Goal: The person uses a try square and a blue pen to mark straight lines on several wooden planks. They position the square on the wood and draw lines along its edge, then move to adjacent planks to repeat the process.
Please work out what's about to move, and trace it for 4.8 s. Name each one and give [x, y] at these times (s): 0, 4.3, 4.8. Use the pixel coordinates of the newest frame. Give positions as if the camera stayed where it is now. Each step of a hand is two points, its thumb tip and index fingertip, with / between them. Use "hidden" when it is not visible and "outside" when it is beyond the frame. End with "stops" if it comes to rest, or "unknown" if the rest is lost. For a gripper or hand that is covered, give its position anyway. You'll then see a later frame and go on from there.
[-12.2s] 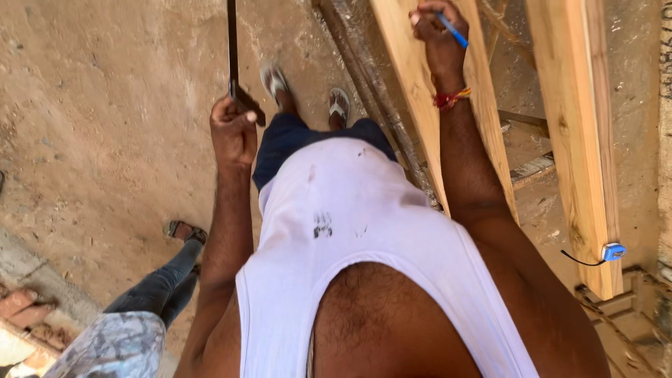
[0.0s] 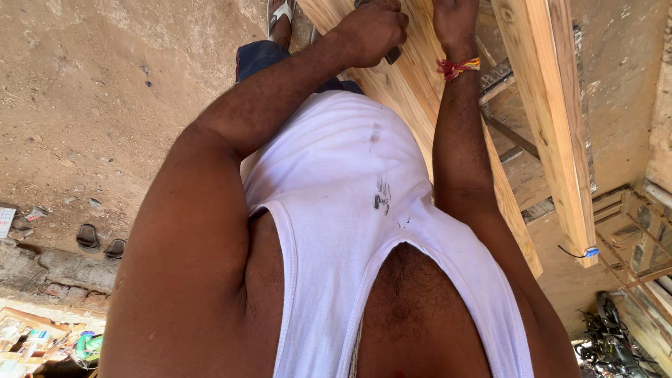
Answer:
left hand: [380, 46]/[392, 43] [395, 39]/[400, 35] [389, 45]/[396, 41]

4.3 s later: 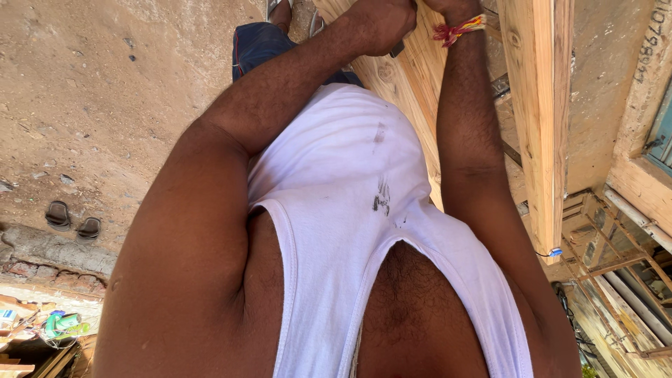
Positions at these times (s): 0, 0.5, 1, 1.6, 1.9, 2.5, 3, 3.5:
metal try square: [397, 48] [392, 53] [394, 49] [391, 66] [341, 32] outside [354, 28] [359, 14]
blue pen: hidden hidden [465, 8] [447, 75] [438, 80] [384, 120] [395, 116] [386, 105]
long pale wooden plank: [428, 73] [428, 73] [428, 73] [428, 73] [461, 189] [440, 203] [424, 179] [423, 173]
left hand: [391, 32]/[396, 29] [385, 38]/[392, 34] [387, 37]/[394, 32] [368, 85]/[399, 71] [318, 56]/[347, 30] [313, 84]/[335, 85] [352, 104]/[359, 94] [355, 89]/[368, 83]

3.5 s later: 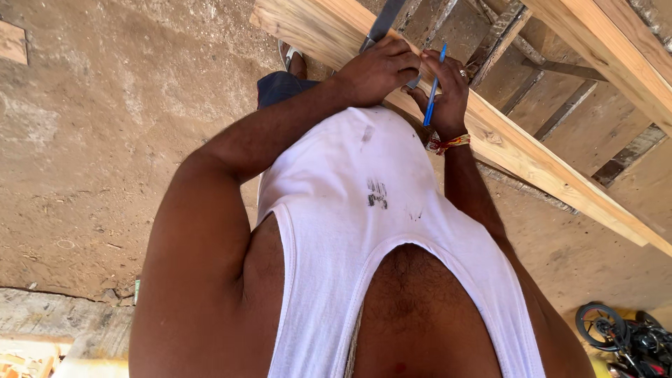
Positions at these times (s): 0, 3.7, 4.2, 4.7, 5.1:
metal try square: [380, 27] [390, 39] [391, 41] [393, 48] [436, 126]
blue pen: [434, 87] hidden hidden [443, 43] [449, 159]
long pale wooden plank: [494, 128] [424, 62] stops
left hand: [400, 87]/[410, 76] [373, 39]/[391, 31] [369, 39]/[389, 32] [378, 49]/[408, 40] [411, 129]/[443, 87]

